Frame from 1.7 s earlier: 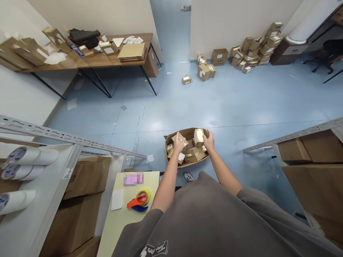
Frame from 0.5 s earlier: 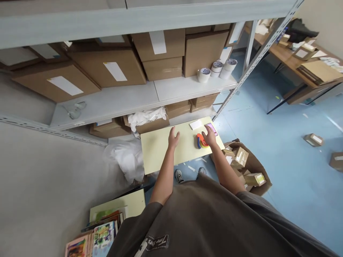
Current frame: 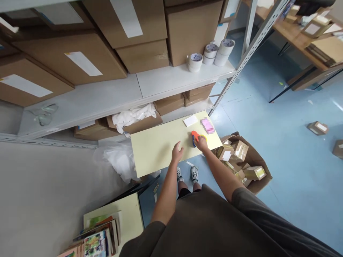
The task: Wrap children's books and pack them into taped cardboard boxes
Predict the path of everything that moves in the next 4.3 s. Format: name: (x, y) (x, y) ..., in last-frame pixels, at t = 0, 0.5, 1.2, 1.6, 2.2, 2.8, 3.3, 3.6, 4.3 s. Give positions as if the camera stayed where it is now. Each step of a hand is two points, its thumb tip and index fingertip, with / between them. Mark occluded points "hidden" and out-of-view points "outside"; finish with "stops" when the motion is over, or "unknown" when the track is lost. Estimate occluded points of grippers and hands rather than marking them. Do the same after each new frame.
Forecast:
orange and blue tape dispenser: (197, 138) (199, 140) (178, 131) (168, 129) (178, 115) (182, 83) (176, 78) stops
left hand: (183, 147)/(181, 141) (186, 155)/(184, 150) (159, 132)/(161, 126) (150, 134)/(155, 130) (163, 108)/(166, 110) (155, 103)/(129, 94) (152, 124)/(148, 119) (156, 136)/(153, 129) (135, 201)/(127, 195)
right hand: (195, 141)/(196, 139) (197, 142)/(197, 139) (178, 140)/(180, 135) (168, 138)/(170, 132) (181, 122)/(180, 114) (184, 89)/(182, 84) (174, 78)/(173, 75) (170, 100)/(165, 92) (137, 176)/(130, 172)

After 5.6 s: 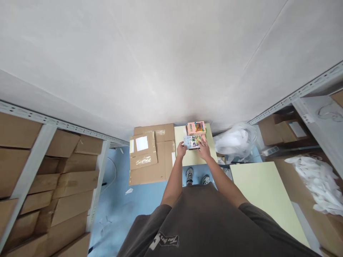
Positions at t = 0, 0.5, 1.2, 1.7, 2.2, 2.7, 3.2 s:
small children's book with blue illustrated cover: (192, 142) (194, 142) (208, 144) (276, 180) (333, 255) outside outside
left hand: (187, 145)/(184, 142) (189, 145)/(187, 142) (201, 138)/(200, 133) (263, 184)/(261, 172) (315, 242)/(312, 225) unknown
right hand: (197, 150)/(196, 141) (200, 148)/(198, 141) (215, 148)/(214, 144) (276, 193)/(276, 189) outside (325, 245)/(337, 243) outside

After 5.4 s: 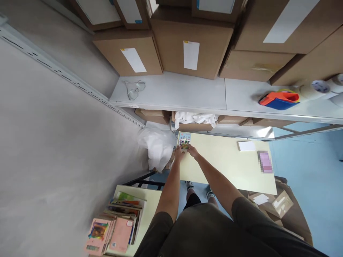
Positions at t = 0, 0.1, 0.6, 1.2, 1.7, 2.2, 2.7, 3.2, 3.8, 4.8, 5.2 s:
orange and blue tape dispenser: (280, 100) (280, 100) (280, 100) (280, 100) (274, 102) (274, 148) (249, 171) (259, 176) (262, 179) stops
right hand: (186, 149)/(185, 145) (187, 149)/(187, 145) (223, 153)/(223, 146) (272, 129)/(275, 118) (276, 108)/(274, 100) (272, 157)/(270, 153) (249, 176)/(249, 172) (259, 180)/(257, 176) (214, 190)/(210, 176) (191, 187)/(189, 175) (177, 170)/(175, 159)

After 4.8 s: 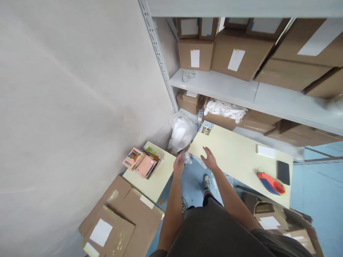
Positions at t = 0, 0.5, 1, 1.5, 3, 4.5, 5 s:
white foam wrapping sheet: hidden hidden hidden (178, 133) (166, 128) (211, 132) (181, 121)
left hand: (185, 158)/(182, 154) (183, 147)/(180, 144) (177, 140)/(173, 140) (179, 140)/(176, 139) (167, 128)/(167, 130) unknown
right hand: (202, 155)/(202, 147) (193, 144)/(194, 136) (182, 137)/(183, 132) (182, 135)/(182, 132) (172, 125)/(174, 126) (211, 129)/(211, 131) (185, 121)/(185, 121)

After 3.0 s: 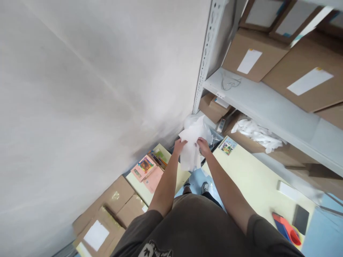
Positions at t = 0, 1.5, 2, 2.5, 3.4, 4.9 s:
white foam wrapping sheet: (191, 145) (246, 169) (214, 146) (241, 159) (270, 194) (243, 183)
second white foam sheet: hidden hidden (198, 135) (205, 151) hidden hidden
right hand: (196, 139)/(197, 141) (246, 163)/(243, 162) (215, 141)/(214, 140) (250, 166)/(251, 157) (293, 210)/(285, 206) (243, 188)/(248, 182)

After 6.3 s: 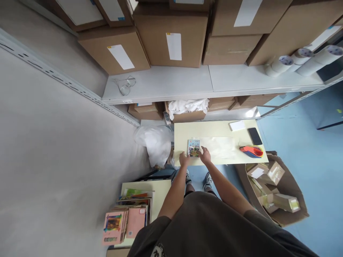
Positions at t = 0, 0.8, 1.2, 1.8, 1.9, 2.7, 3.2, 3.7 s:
small children's book with blue illustrated cover: (194, 148) (194, 145) (203, 145) (201, 145) (198, 145) (205, 143) (194, 146) (202, 143)
white foam wrapping sheet: (212, 148) (213, 146) (216, 147) (214, 146) (211, 146) (208, 144) (197, 146) (203, 144)
left hand: (188, 155)/(185, 151) (194, 151)/(193, 151) (209, 158)/(209, 153) unknown
right hand: (199, 151)/(200, 145) (196, 150)/(195, 147) (209, 149)/(208, 146) (203, 152)/(200, 146) (201, 151)/(198, 145) (214, 148)/(213, 145) (198, 149)/(197, 147) (212, 145)/(209, 144)

